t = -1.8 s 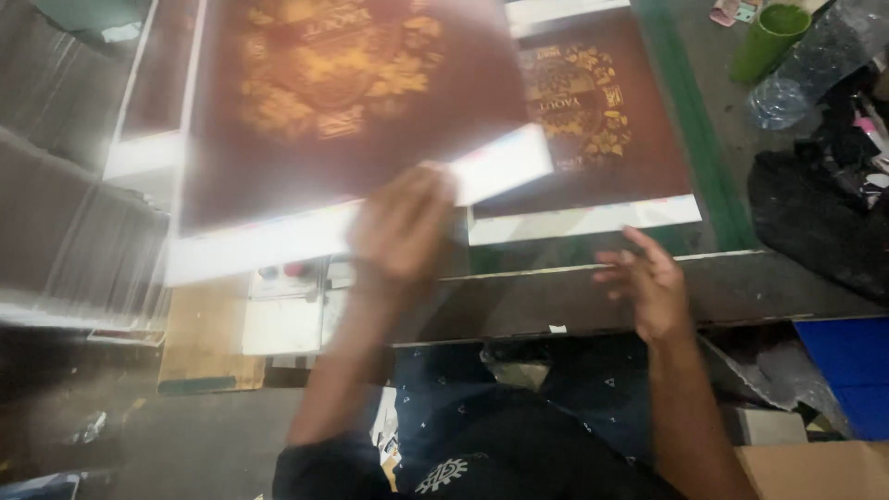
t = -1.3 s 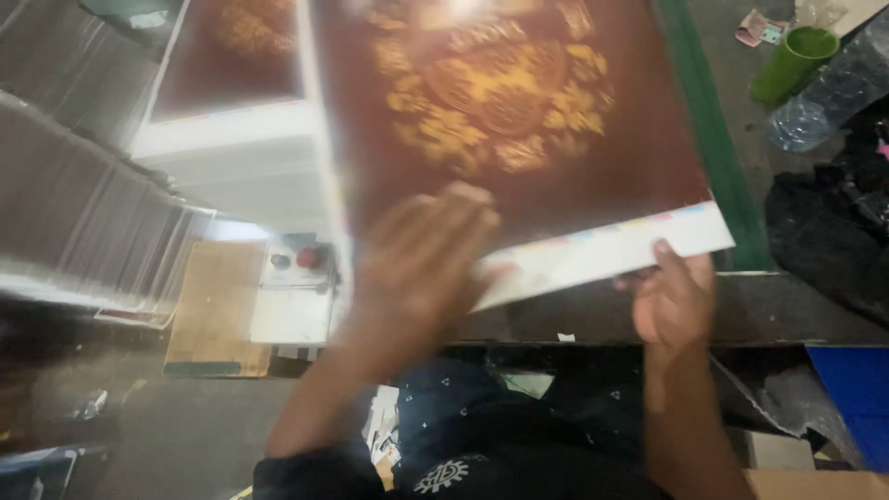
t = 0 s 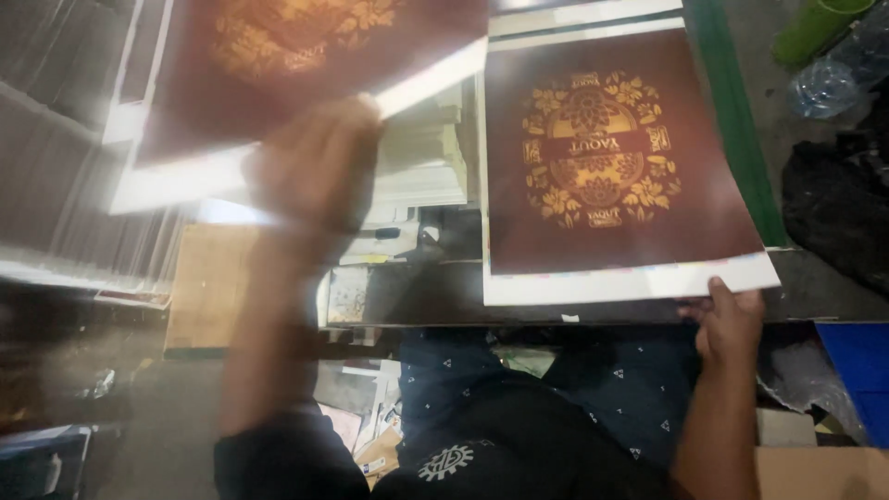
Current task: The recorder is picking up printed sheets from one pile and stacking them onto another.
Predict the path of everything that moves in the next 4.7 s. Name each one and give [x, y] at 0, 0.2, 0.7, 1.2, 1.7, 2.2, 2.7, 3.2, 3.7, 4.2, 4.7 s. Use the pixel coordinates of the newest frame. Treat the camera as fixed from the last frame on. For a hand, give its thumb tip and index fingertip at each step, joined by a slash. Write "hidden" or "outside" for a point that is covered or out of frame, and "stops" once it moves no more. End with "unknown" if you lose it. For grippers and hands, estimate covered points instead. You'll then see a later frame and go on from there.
maroon and gold printed sheet: [604, 160] [596, 122] outside outside outside outside hidden hidden hidden hidden hidden
maroon and gold printed sheet: [306, 49] [305, 40] [450, 35] [565, 63] [610, 169] [591, 161] outside outside outside outside hidden
maroon and gold printed sheet: hidden [252, 9] [252, 9] [252, 9] [252, 9] [275, 38] [288, 27] [466, 28] [613, 127] [625, 170] [598, 140]
maroon and gold printed sheet: hidden hidden hidden hidden hidden hidden [91, 32] [91, 32] [91, 32] [276, 17] [292, 39]
left hand: [371, 117]/[368, 130] [394, 115]/[386, 116] [554, 210]/[558, 181] [411, 136]/[388, 131] [346, 98]/[320, 69] [374, 100]/[360, 100] [395, 152]/[390, 145] [584, 278]/[583, 231] [384, 124]/[354, 44] [338, 64]/[346, 61] [404, 145]/[405, 136]
right hand: [713, 281]/[723, 261] [706, 234]/[709, 220] [623, 225]/[618, 187] [706, 238]/[716, 216] [754, 299]/[760, 280] [724, 294]/[734, 274] [701, 246]/[716, 236] [631, 201]/[627, 178] [734, 285]/[746, 262] [753, 305]/[757, 289] [707, 260]/[714, 244]

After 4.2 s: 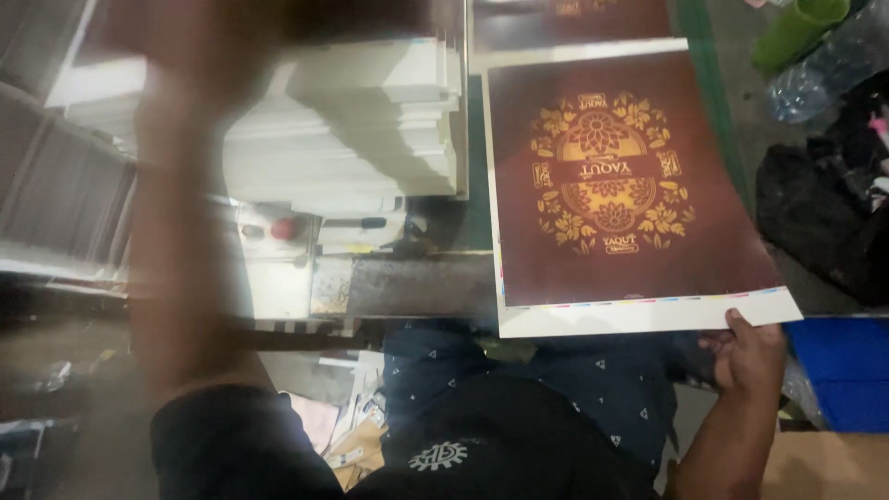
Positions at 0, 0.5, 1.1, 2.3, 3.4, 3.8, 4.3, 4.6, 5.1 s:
maroon and gold printed sheet: [614, 181] [589, 150] [663, 90] [663, 90] hidden hidden hidden hidden hidden
maroon and gold printed sheet: [278, 17] [309, 49] [440, 27] [606, 176] outside stops
maroon and gold printed sheet: hidden [99, 42] [99, 42] [269, 17] outside [430, 7] [583, 63] [622, 148] [591, 161]
maroon and gold printed sheet: hidden hidden hidden hidden hidden [154, 19] [154, 19] outside [273, 29]
left hand: [337, 65]/[344, 63] [412, 157]/[413, 148] [564, 254]/[573, 222] [302, 37]/[294, 68] [376, 97]/[373, 74] [545, 204]/[548, 183] [395, 224]/[395, 216] [357, 146]/[334, 106] [329, 112]/[334, 113]
right hand: [729, 313]/[733, 298] [688, 269]/[694, 254] [603, 253]/[591, 224] [724, 326]/[731, 306] [676, 271]/[684, 253] [590, 228]/[584, 187] [694, 263]/[704, 233] [714, 314]/[725, 294] [690, 306]/[699, 291]

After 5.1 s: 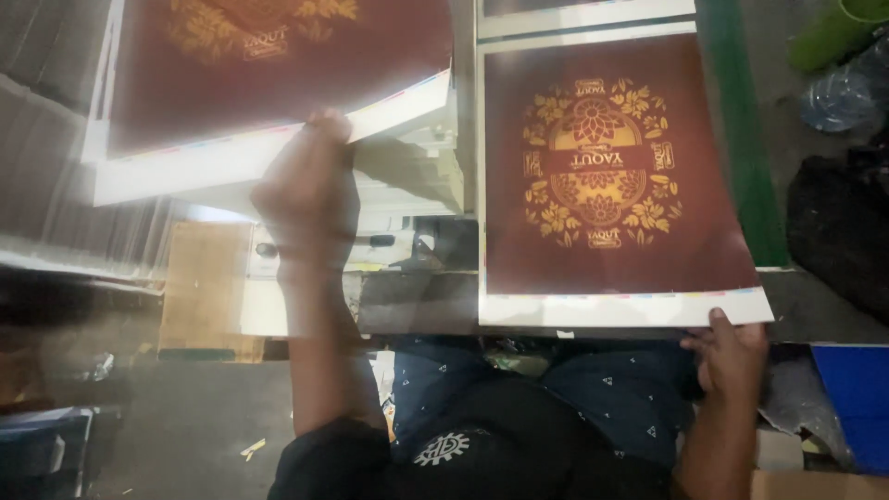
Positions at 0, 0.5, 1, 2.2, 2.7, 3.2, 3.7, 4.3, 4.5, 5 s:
maroon and gold printed sheet: [604, 169] [608, 106] [608, 106] [608, 106] hidden hidden hidden hidden hidden hidden
maroon and gold printed sheet: [278, 49] [300, 29] [514, 43] [612, 196] [576, 30] [576, 30] [576, 30] [576, 30] [576, 30] hidden
maroon and gold printed sheet: hidden [105, 41] [105, 41] [283, 59] [262, 58] [455, 55] [599, 116] [623, 194] [617, 193] [593, 120]
maroon and gold printed sheet: hidden hidden hidden hidden [71, 66] [71, 66] [71, 66] [278, 44] [260, 72] [215, 96]
left hand: [336, 126]/[340, 127] [372, 150]/[370, 140] [587, 309]/[594, 266] [361, 160]/[370, 152] [380, 186]/[378, 172] [579, 295]/[592, 255] [381, 129]/[343, 70] [248, 44]/[269, 32] [311, 127]/[315, 133] [359, 184]/[358, 176]
right hand: [715, 310]/[725, 294] [680, 272]/[692, 256] [639, 212]/[637, 186] [711, 330]/[719, 317] [689, 268]/[706, 255] [622, 245]/[607, 217] [724, 290]/[728, 272] [741, 336]/[745, 324] [735, 334]/[742, 323] [710, 244]/[707, 232]

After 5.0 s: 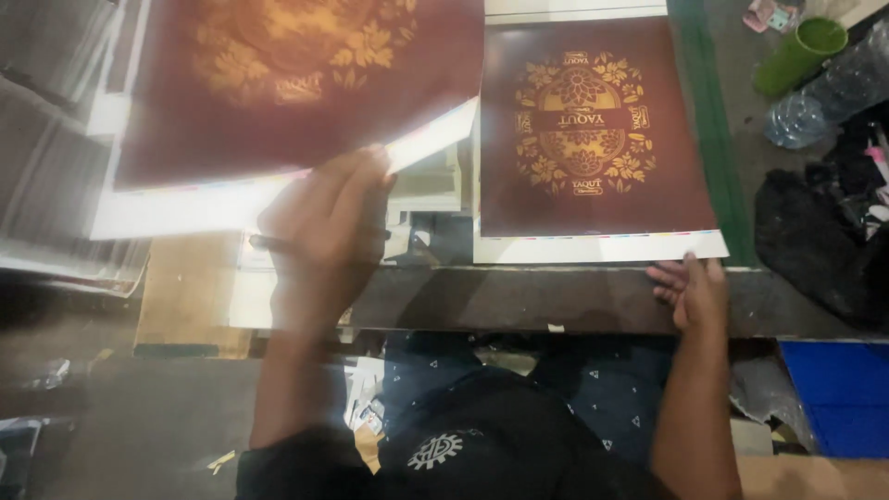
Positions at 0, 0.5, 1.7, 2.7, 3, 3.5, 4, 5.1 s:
maroon and gold printed sheet: [586, 132] [681, 95] [681, 95] hidden hidden hidden hidden hidden
maroon and gold printed sheet: [299, 56] [466, 64] [600, 200] [666, 79] [666, 79] [666, 79] [666, 79] hidden
maroon and gold printed sheet: hidden [195, 30] [305, 43] [447, 32] [483, 44] [599, 152] [608, 197] [723, 148]
maroon and gold printed sheet: hidden hidden hidden outside outside outside [318, 33] [414, 176]
left hand: [380, 169]/[380, 162] [585, 274]/[586, 243] [341, 84]/[340, 78] [553, 252]/[562, 223] [554, 304]/[539, 258] [389, 135]/[361, 73] [372, 84]/[350, 76] [538, 327]/[542, 304]
right hand: [691, 254]/[689, 243] [608, 270]/[601, 227] [705, 334]/[707, 321] [616, 264]/[611, 232] [631, 230]/[626, 208] [711, 317]/[720, 304] [720, 336]/[726, 325] [558, 334]/[544, 302]

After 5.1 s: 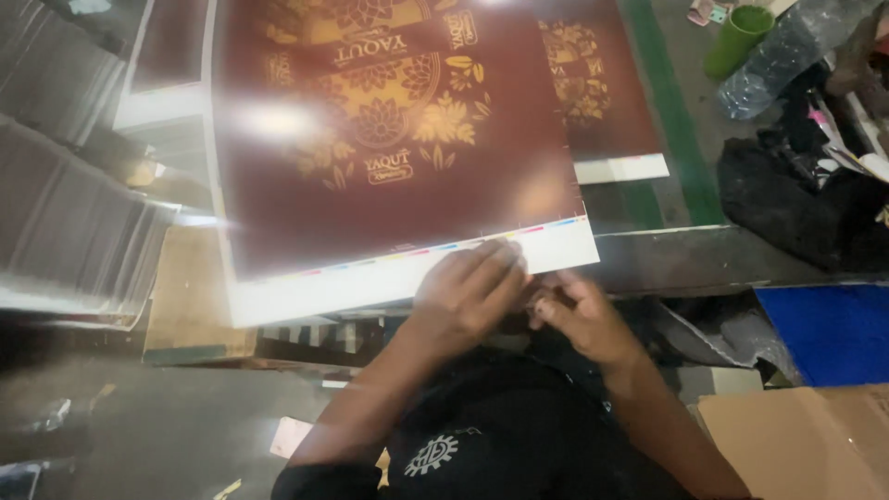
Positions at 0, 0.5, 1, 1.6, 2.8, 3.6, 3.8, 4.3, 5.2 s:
maroon and gold printed sheet: [382, 90] [436, 107] [575, 130] [559, 154] outside outside outside hidden hidden
maroon and gold printed sheet: [167, 49] [167, 49] [167, 49] [167, 49] [423, 5] [578, 147] [567, 165] [551, 121] [554, 20]
maroon and gold printed sheet: hidden hidden hidden hidden [277, 18] [277, 18] [277, 18] [277, 29] [331, 6]
left hand: [517, 284]/[519, 261] [537, 351]/[531, 313] [402, 176]/[392, 135] [368, 107]/[319, 53] [532, 233]/[536, 195] [389, 141]/[324, 78] [371, 128]/[330, 94] [354, 120]/[326, 122] [379, 81]/[381, 84]
right hand: [541, 303]/[527, 277] [610, 240]/[605, 226] [693, 275]/[700, 257] [659, 263]/[666, 248] [556, 217]/[543, 198] [695, 280]/[701, 262] [683, 286]/[687, 271] [649, 216]/[651, 208] [541, 201]/[529, 179]

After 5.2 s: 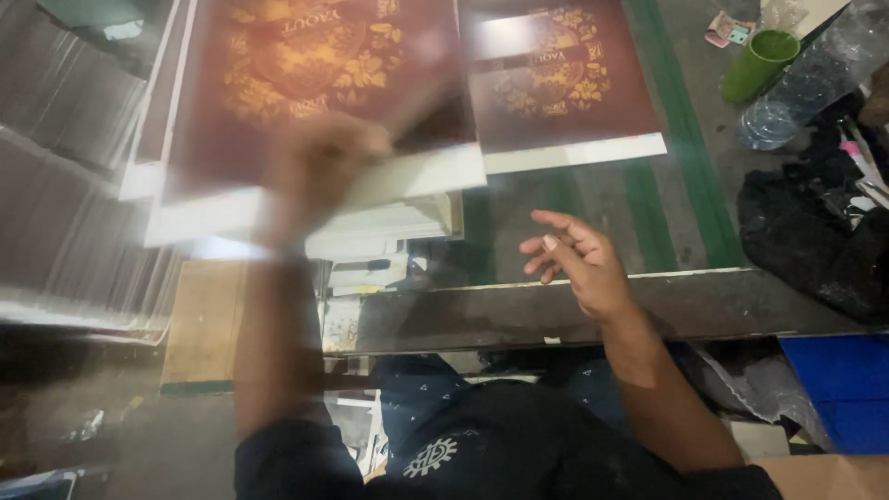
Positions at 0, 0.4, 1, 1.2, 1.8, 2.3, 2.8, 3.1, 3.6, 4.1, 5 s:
maroon and gold printed sheet: [317, 69] [405, 75] [639, 138] [591, 180] [558, 113] [610, 68] [610, 68] [610, 68] hidden hidden hidden
maroon and gold printed sheet: [156, 97] [156, 97] [361, 83] [329, 89] [293, 92] [414, 79] [579, 124] [591, 196] [558, 168] [544, 120] hidden
maroon and gold printed sheet: hidden hidden [168, 94] [168, 94] [168, 94] [168, 94] [168, 94] [168, 94] [269, 100] [262, 93] [587, 149]
left hand: [373, 134]/[375, 136] [514, 221]/[507, 198] [372, 226]/[381, 203] [325, 222]/[338, 197] [314, 231]/[330, 200] [500, 237]/[512, 191] [369, 198]/[349, 165] [368, 194]/[309, 139] [328, 162]/[319, 162] [356, 132]/[350, 141] [351, 177]/[317, 121]
right hand: [549, 240]/[536, 216] [566, 250]/[550, 213] [722, 298]/[715, 295] [694, 309]/[690, 297] [650, 209]/[648, 211] [579, 234]/[555, 214] [697, 280]/[702, 260] [707, 323]/[711, 306] [652, 274]/[649, 262] [624, 257]/[620, 241] [693, 299]/[699, 282]

